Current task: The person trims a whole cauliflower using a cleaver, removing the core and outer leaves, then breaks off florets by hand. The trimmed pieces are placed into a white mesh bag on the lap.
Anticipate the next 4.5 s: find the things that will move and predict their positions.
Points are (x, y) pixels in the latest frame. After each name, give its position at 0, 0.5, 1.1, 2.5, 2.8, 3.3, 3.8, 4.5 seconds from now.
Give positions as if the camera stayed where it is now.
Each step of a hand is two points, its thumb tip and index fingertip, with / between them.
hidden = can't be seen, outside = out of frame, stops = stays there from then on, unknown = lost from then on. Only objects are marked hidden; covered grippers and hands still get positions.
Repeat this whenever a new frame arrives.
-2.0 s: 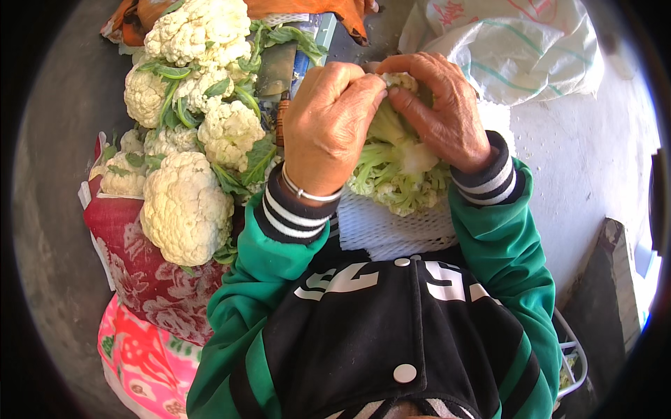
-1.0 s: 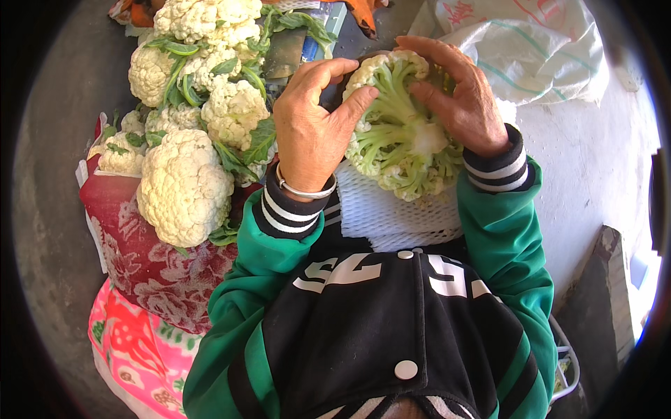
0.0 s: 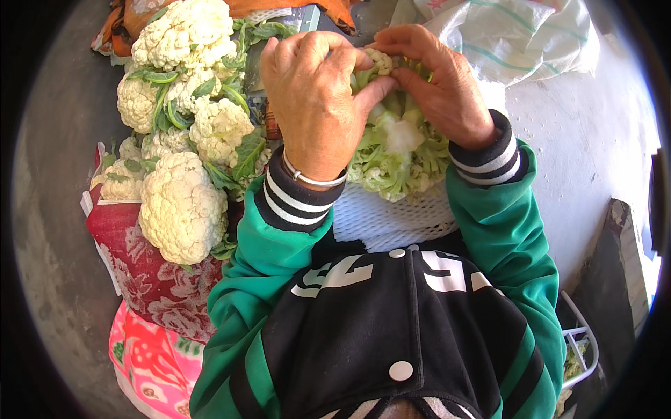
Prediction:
trimmed cauliflower head with pale green stalks: (394, 126) (395, 128) (394, 131) (416, 140) (416, 144) (413, 147) (387, 136) (393, 131)
left hand: (378, 83)/(366, 66) (367, 68)/(364, 67) (374, 81)/(356, 50) (413, 86)/(418, 73) (413, 86)/(413, 82) (411, 86)/(415, 85) (274, 68)/(265, 70) (375, 90)/(358, 64)
right hand: (397, 71)/(383, 37) (395, 76)/(384, 48) (403, 75)/(391, 42) (427, 92)/(408, 60) (426, 97)/(407, 63) (422, 103)/(405, 58) (430, 93)/(410, 55) (467, 64)/(434, 43)

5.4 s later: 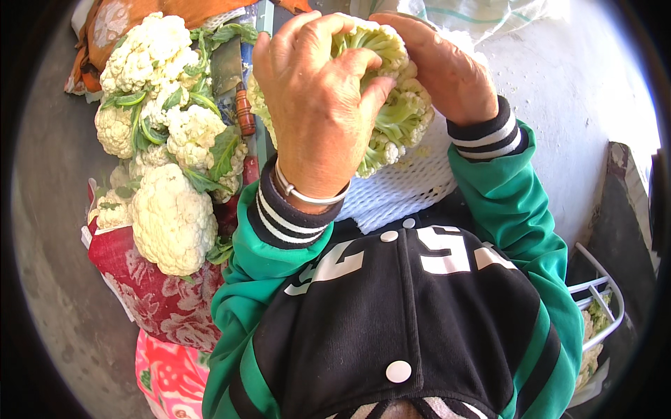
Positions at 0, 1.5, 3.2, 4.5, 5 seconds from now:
trimmed cauliflower head with pale green stalks: (375, 100) (352, 94) (352, 84) (353, 64) (353, 65)
left hand: (379, 80)/(374, 64) (319, 54)/(284, 26) (279, 36)/(277, 19) (407, 122)/(404, 104) (401, 120)/(405, 104)
right hand: (443, 35)/(377, 20) (407, 47)/(375, 24) (430, 78)/(427, 50) (449, 112)/(428, 108) (430, 130)/(411, 118)

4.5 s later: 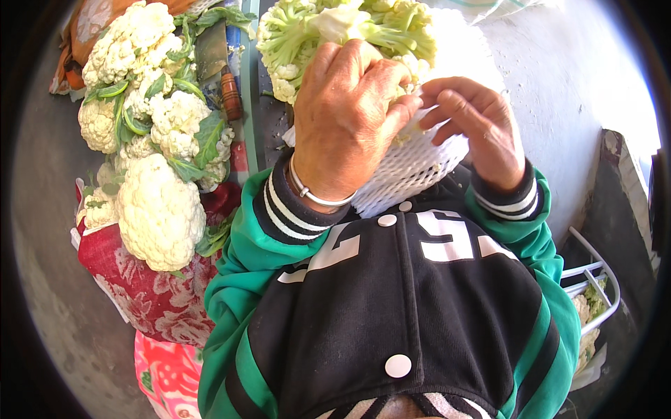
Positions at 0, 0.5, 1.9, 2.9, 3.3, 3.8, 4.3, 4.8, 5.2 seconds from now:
trimmed cauliflower head with pale green stalks: (346, 38) (346, 40) (350, 46) (358, 36) (356, 46) (345, 52) stops
left hand: (404, 98)/(401, 79) (398, 96)/(402, 79) (292, 50)/(293, 40) (407, 95)/(350, 9) (349, 50)/(337, 14) (333, 61)/(325, 31) (369, 112)/(364, 95) (356, 125)/(361, 104) (367, 111)/(362, 95)
right hand: (448, 88)/(425, 85) (428, 106)/(407, 94) (423, 96)/(422, 76) (424, 74)/(430, 65) (542, 62)/(546, 54) (430, 83)/(433, 58) (397, 105)/(397, 79) (400, 106)/(401, 84) (396, 105)/(396, 80)

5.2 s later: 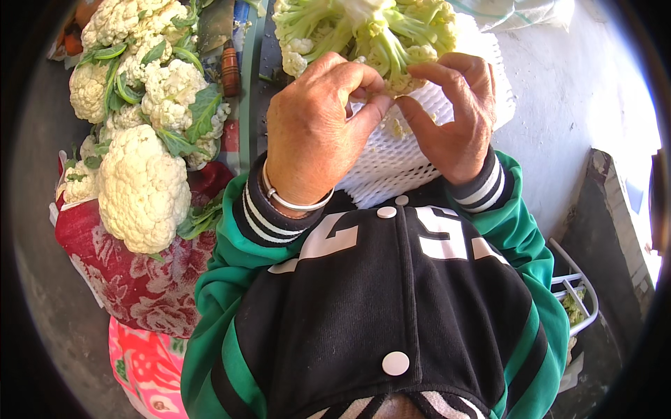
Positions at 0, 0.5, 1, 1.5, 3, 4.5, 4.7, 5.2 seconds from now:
left hand: (379, 98)/(378, 81) (386, 85)/(378, 76) (384, 78)/(374, 75) (390, 93)/(388, 84) (391, 82)/(377, 84) (395, 78)/(382, 68) (389, 78)/(382, 71) (254, 51)/(254, 39)
right hand: (406, 97)/(414, 71) (410, 93)/(416, 70) (412, 87)/(397, 84) (412, 83)/(403, 82) (404, 85)/(403, 83) (400, 84)/(397, 80) (401, 84)/(398, 79) (406, 78)/(403, 78)

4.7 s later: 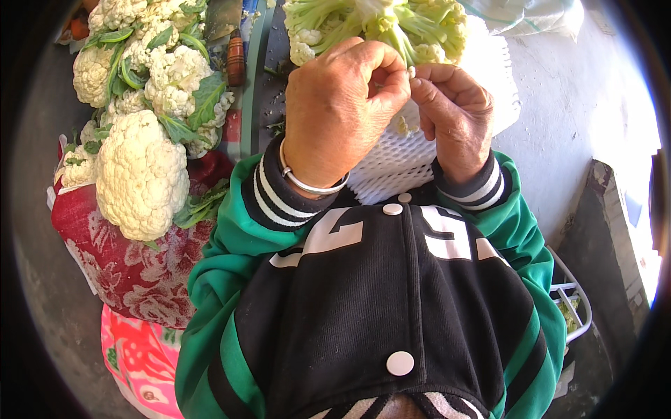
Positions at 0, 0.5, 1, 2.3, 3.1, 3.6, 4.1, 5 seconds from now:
left hand: (397, 74)/(391, 67) (262, 40)/(263, 27) (269, 37)/(266, 29) (377, 50)/(356, 15) (383, 20)/(369, 9) (373, 12)/(360, 13) outside/(340, 1) (366, 42)/(373, 6)
right hand: (409, 81)/(406, 76) (414, 75)/(411, 75) (423, 82)/(421, 79) (428, 11)/outside (417, 19)/outside (416, 12)/outside (415, 19)/(408, 1) (417, 20)/(410, 2)

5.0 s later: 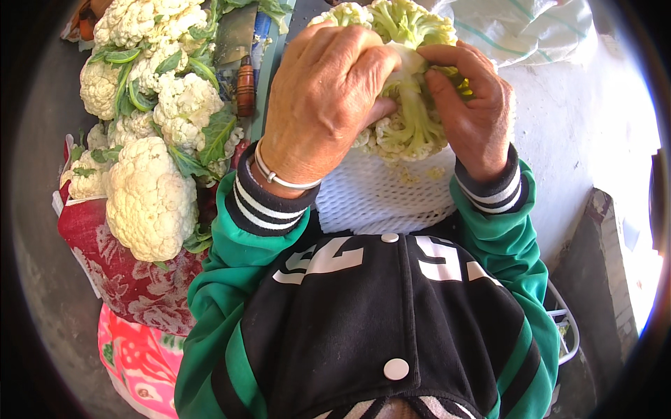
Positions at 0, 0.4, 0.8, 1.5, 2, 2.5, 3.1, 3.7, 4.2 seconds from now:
trimmed cauliflower head with pale green stalks: (396, 75) (388, 76) (388, 76) (386, 80) (396, 79) (410, 77) (399, 80) (411, 82) (405, 79)
left hand: (378, 97)/(388, 65) (374, 84)/(387, 68) (382, 74)/(385, 67) (338, 69)/(328, 72) (367, 98)/(335, 72) (402, 79)/(406, 69) (354, 36)/(339, 35) (417, 78)/(423, 52) (417, 67)/(422, 59)
right hand: (432, 75)/(427, 56) (430, 75)/(426, 57) (428, 74)/(424, 57) (461, 68)/(449, 39) (495, 67)/(490, 33) (487, 69)/(488, 39) (458, 85)/(468, 53) (453, 85)/(460, 53) (451, 85)/(454, 54)

